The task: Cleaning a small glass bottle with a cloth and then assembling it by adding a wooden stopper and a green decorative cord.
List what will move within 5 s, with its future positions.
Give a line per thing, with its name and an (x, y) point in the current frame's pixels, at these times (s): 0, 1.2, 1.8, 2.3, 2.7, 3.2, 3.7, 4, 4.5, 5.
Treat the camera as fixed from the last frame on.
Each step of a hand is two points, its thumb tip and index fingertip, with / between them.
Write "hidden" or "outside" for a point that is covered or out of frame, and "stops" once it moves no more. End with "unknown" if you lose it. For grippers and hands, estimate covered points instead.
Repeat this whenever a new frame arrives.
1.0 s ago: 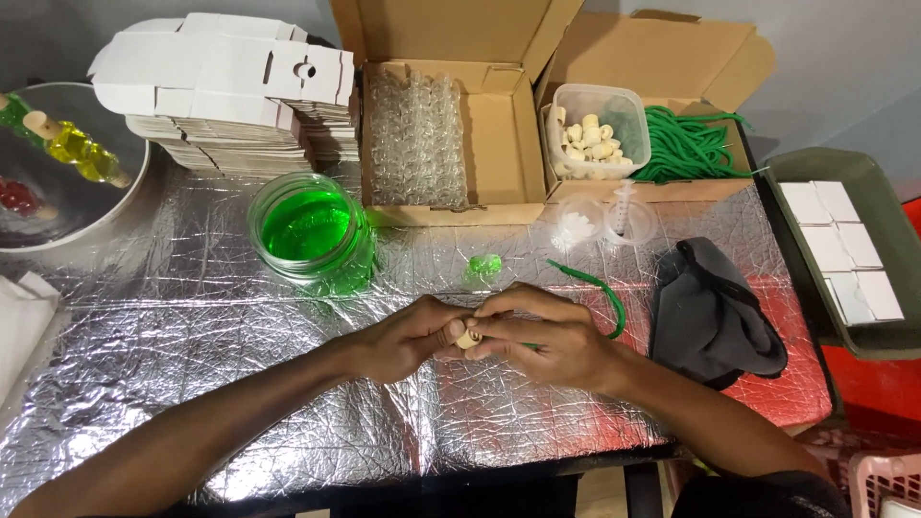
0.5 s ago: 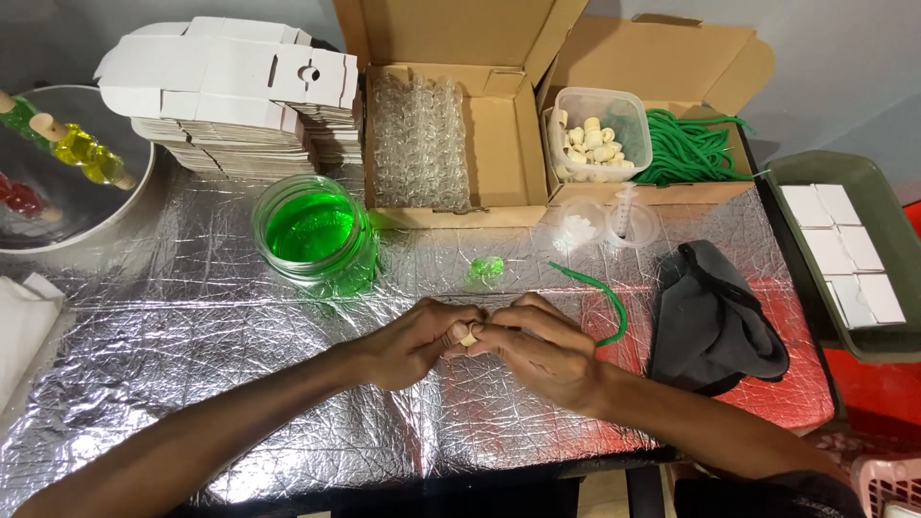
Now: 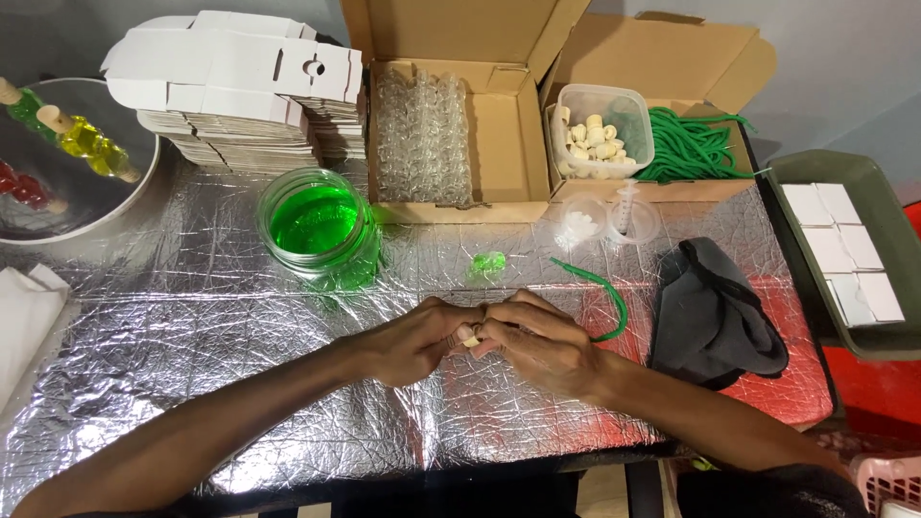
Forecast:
right hand: (481, 336)/(480, 335) (620, 116)/(612, 108) (616, 142)/(623, 142) (602, 135)/(606, 136) (609, 149)/(608, 157) (607, 158)/(605, 155) (595, 151)/(613, 151) (595, 106)/(603, 124) (621, 101)/(614, 127) (604, 143)/(618, 127)

